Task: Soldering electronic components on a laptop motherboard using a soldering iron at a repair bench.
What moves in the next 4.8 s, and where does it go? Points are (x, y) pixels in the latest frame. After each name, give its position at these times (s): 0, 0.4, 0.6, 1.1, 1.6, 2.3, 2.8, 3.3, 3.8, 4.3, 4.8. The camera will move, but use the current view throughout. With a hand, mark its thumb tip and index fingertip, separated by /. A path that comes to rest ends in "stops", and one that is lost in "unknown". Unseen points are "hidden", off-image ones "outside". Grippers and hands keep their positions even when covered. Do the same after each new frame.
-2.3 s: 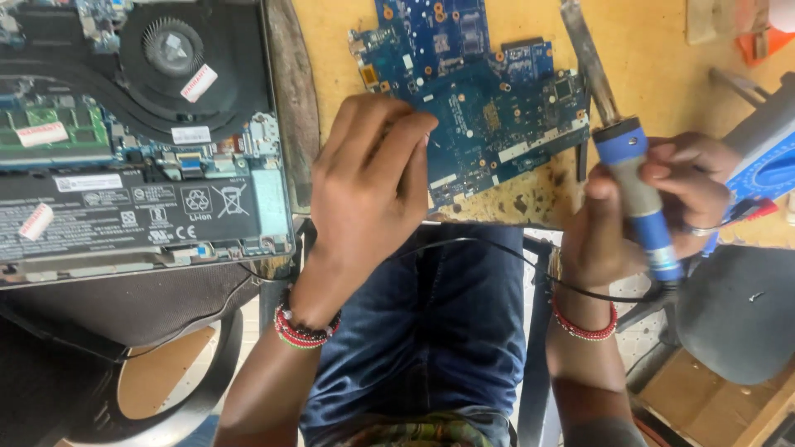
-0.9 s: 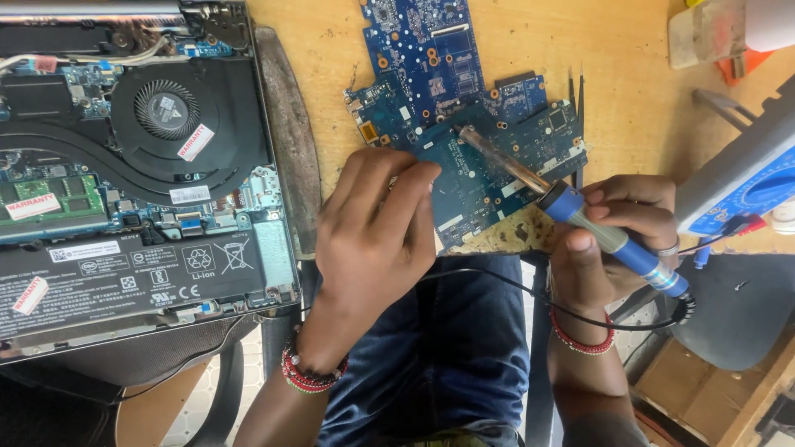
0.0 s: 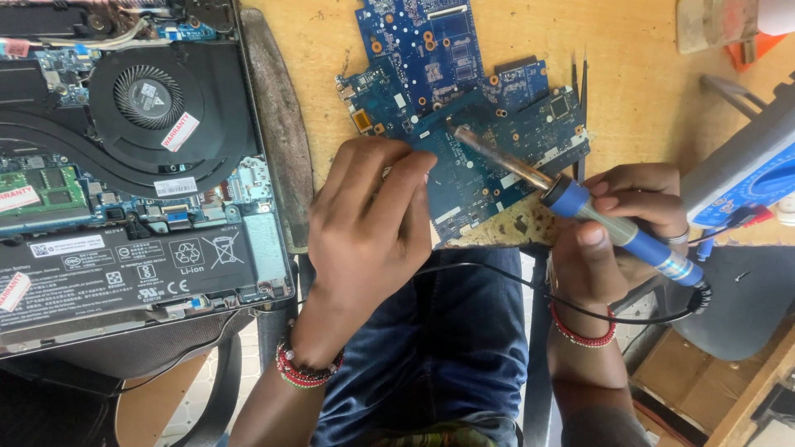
right hand: (591, 224)/(608, 212) (584, 222)/(600, 210) (583, 222)/(599, 208) (587, 221)/(600, 208) (605, 221)/(619, 206) (596, 229)/(615, 220) (586, 234)/(612, 228) (592, 234)/(611, 232) (580, 228)/(598, 222) stops

